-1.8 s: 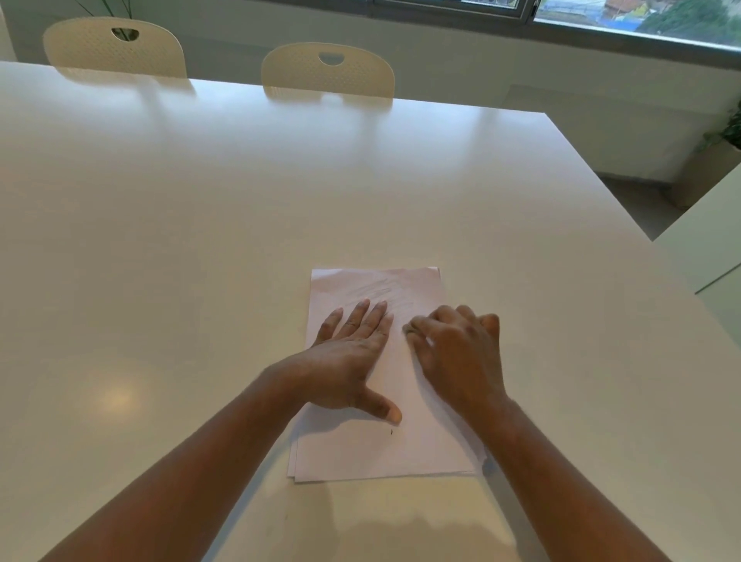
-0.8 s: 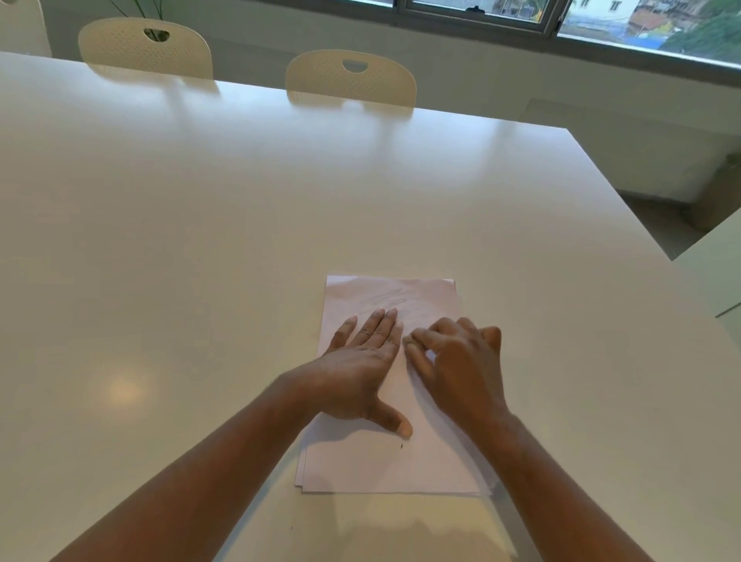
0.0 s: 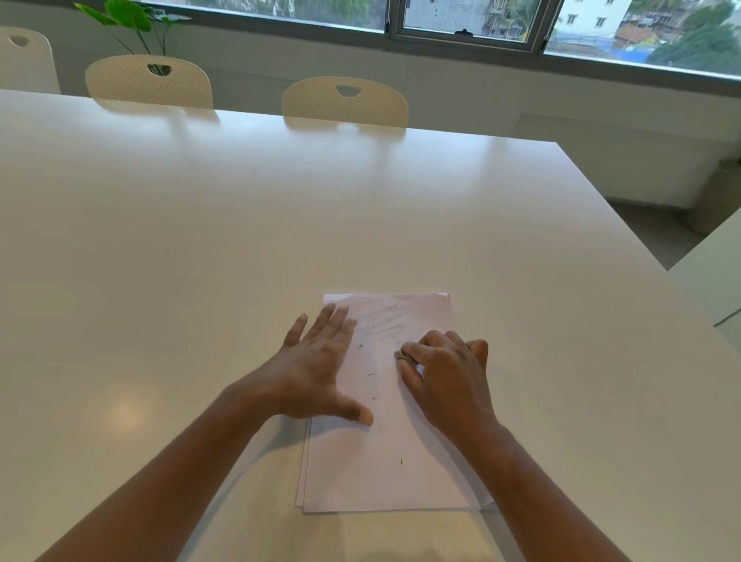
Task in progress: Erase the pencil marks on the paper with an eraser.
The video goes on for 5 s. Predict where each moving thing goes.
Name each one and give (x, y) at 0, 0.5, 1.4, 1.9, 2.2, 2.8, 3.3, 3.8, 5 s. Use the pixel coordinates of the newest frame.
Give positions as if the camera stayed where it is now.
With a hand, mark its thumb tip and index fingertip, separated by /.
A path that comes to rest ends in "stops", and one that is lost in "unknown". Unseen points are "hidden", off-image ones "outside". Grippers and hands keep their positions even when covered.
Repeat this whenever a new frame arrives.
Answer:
stack of white paper: (391, 397) (391, 397) (391, 397) (391, 397) (391, 399) (396, 456) (398, 486) stops
small gray eraser: (399, 355) (398, 336) (392, 348) (419, 334) (419, 338) (430, 403) (435, 428) (344, 427) (356, 404)
left hand: (374, 417)/(351, 309) (370, 430)/(352, 320) (370, 429)/(357, 322) (385, 384)/(360, 309) (362, 288)/(364, 291) (368, 329)/(374, 338) (355, 415)/(358, 358) (353, 509)/(344, 375) (351, 507)/(339, 376)
right hand: (407, 354)/(404, 362) (406, 335)/(409, 349) (401, 349)/(406, 362) (423, 338)/(425, 341) (422, 342)/(425, 346) (432, 412)/(436, 413) (438, 437)/(440, 435) (347, 426)/(347, 428) (362, 404)/(367, 411)

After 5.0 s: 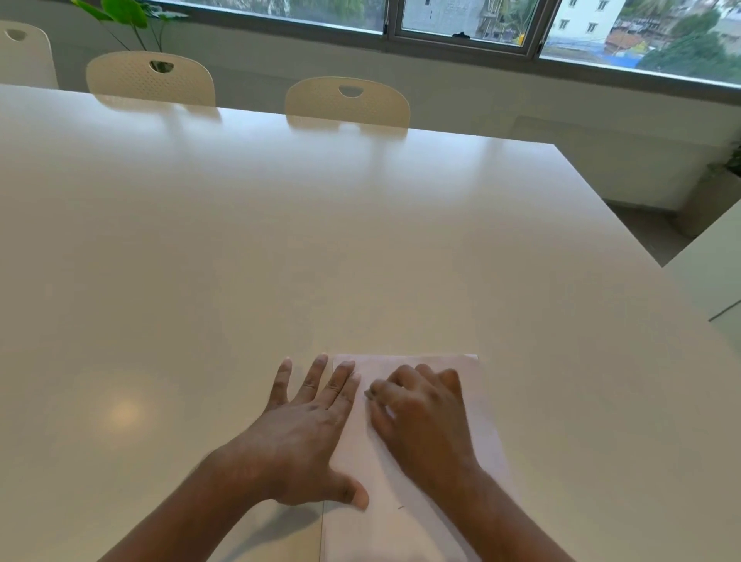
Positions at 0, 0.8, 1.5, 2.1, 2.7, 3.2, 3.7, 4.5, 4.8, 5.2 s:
small gray eraser: (370, 395) (368, 404) (427, 364) (386, 400) (421, 377) (397, 402) (389, 408) (430, 359) (422, 373) (438, 381)
left hand: (370, 494)/(354, 368) (369, 492)/(355, 369) (372, 495)/(354, 368) (385, 489)/(378, 360) (384, 488)/(377, 361) (384, 488)/(381, 363) (383, 488)/(381, 366) (380, 489)/(386, 366) (380, 490)/(387, 367) (380, 490)/(395, 374)
right hand: (377, 395)/(381, 402) (375, 403)/(380, 412) (433, 369)/(431, 376) (393, 402)/(398, 417) (429, 380)/(429, 386) (402, 404)/(408, 416) (399, 407)/(404, 418) (437, 360)/(437, 368) (430, 376)/(431, 384) (446, 383)/(448, 391)

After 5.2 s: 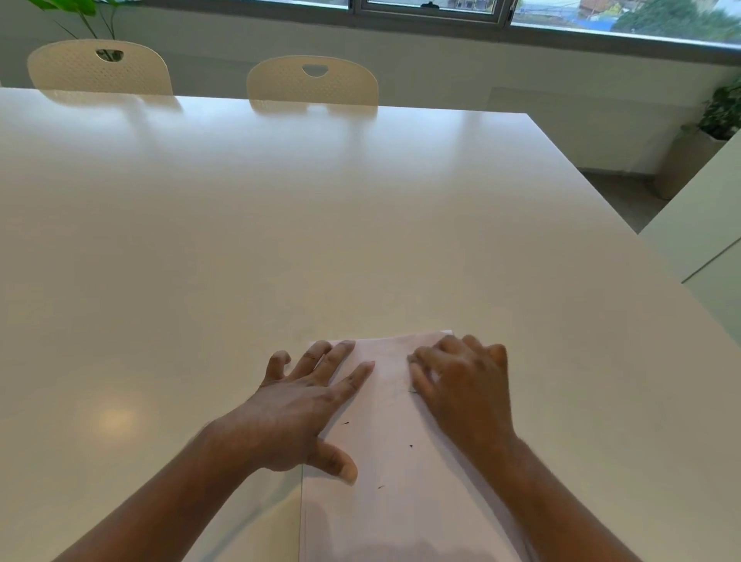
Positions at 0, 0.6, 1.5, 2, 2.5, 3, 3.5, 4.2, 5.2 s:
small gray eraser: (412, 359) (376, 398) (383, 414) (419, 359) (401, 398) (392, 431) (429, 369) (399, 421) (393, 492)
left hand: (358, 472)/(369, 356) (356, 471)/(367, 356) (360, 473)/(382, 367) stops
right hand: (421, 360)/(423, 368) (386, 395)/(393, 409) (392, 411)/(401, 420) (427, 359)/(428, 367) (406, 395)/(414, 408) (400, 425)/(410, 437) (439, 369)/(438, 375) (404, 421)/(415, 431) (402, 495)/(412, 503)

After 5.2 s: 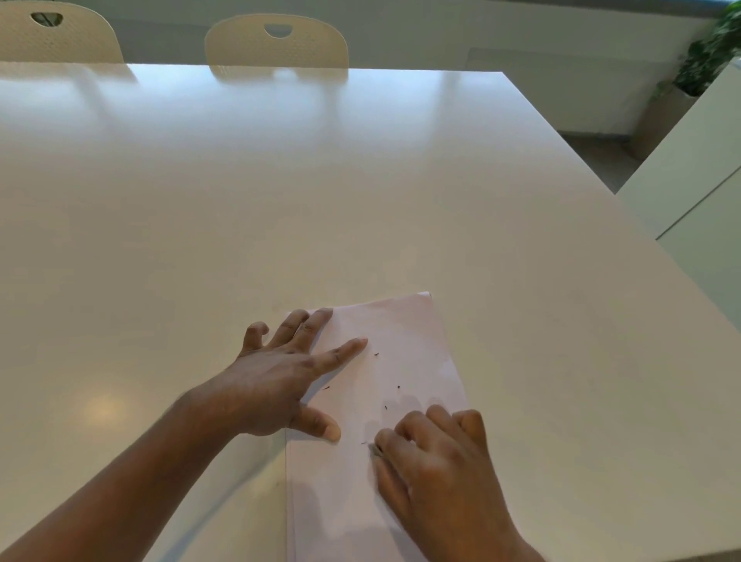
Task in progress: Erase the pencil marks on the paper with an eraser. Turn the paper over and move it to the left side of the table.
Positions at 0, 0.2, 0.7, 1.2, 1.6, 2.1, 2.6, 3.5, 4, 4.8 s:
small gray eraser: (375, 448) (412, 423) (422, 355) (428, 380) (416, 344) (442, 432) (471, 385) (484, 308) (490, 274) (490, 274)
left hand: (342, 434)/(362, 335) (343, 435)/(363, 336) (346, 437)/(363, 337) (346, 436)/(363, 336) (347, 437)/(364, 336) (346, 437)/(363, 336) (346, 438)/(364, 337) (347, 440)/(360, 333) (347, 436)/(330, 309) (346, 435)/(330, 309)
right hand: (384, 450)/(393, 457) (417, 427)/(419, 431) (424, 357)/(423, 355) (442, 389)/(431, 380) (426, 348)/(416, 347) (455, 448)/(442, 430) (476, 386)/(470, 385) (438, 283)/(441, 274) (401, 309)/(420, 293) (433, 366)/(428, 357)

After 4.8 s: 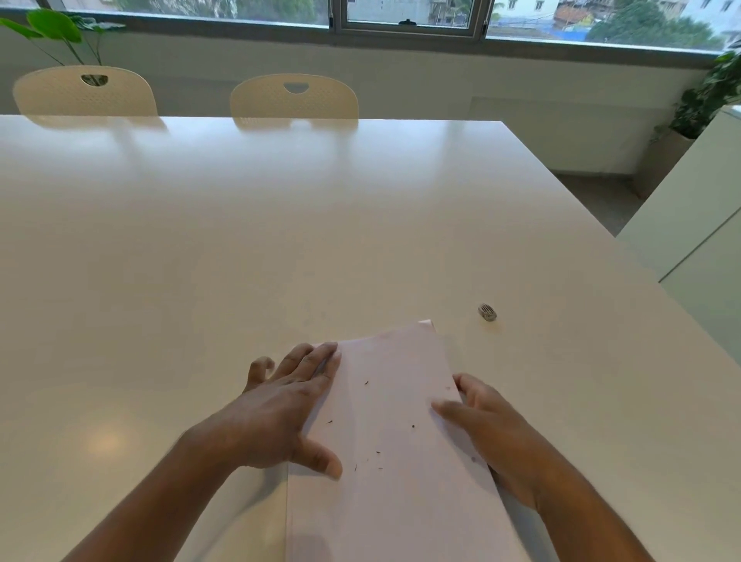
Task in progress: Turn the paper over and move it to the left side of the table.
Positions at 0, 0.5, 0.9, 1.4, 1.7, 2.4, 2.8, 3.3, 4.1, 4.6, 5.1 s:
stack of white paper: (383, 450) (390, 428) (377, 382) (364, 283) (364, 227) (365, 240) (367, 237) (352, 239) (267, 296) stops
small gray eraser: (487, 312) (487, 312) (487, 312) (487, 312) (487, 312) (487, 312) (487, 312) (487, 312) (487, 312) (472, 303) (457, 294)
dark eraser crumbs: (375, 450) (383, 409) (367, 363) (366, 274) (365, 357) stops
left hand: (347, 471)/(334, 343) (287, 348)/(269, 311) (307, 374)/(331, 354) (302, 293)/(316, 266) (298, 270)/(309, 244) (297, 294)/(303, 270) (304, 305)/(310, 277) (297, 297)/(306, 294) (206, 320)/(220, 319) (195, 316)/(204, 310) (190, 330)/(198, 314)
right hand: (434, 402)/(429, 392) (450, 400)/(438, 378) (434, 352)/(424, 337) (425, 285)/(415, 280) (428, 259)/(425, 262) (420, 286)/(422, 261) (423, 297)/(417, 271) (410, 288)/(411, 292) (329, 311)/(331, 309) (479, 295)/(487, 286) (455, 303)/(453, 300)

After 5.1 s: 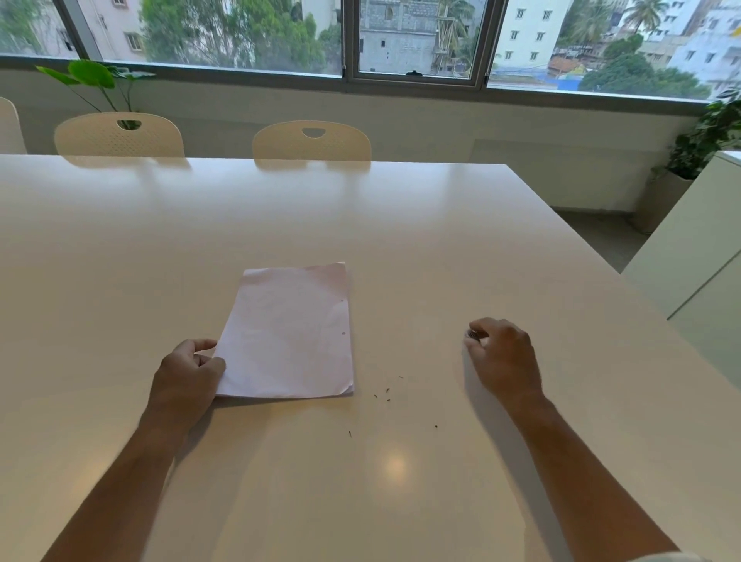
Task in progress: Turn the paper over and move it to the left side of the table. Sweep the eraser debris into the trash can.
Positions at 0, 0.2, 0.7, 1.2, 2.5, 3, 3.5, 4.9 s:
small gray eraser: (474, 334) (424, 314) (409, 319) stops
dark eraser crumbs: (386, 395) (386, 395) (386, 395) (386, 395) hidden hidden (457, 396) (531, 423)
left hand: (217, 366)/(223, 350) (220, 367)/(219, 349) (215, 360)/(207, 348) (375, 486)/(317, 442) (537, 418)/(471, 356) (548, 442)/(481, 381) (515, 417)/(435, 364) (540, 436)/(461, 375)
right hand: (472, 342)/(470, 339) (421, 321)/(421, 316) (422, 333)/(430, 322) (538, 420)/(526, 405) (725, 489)/(729, 481) (717, 491)/(726, 480) (718, 493)/(727, 482) outside

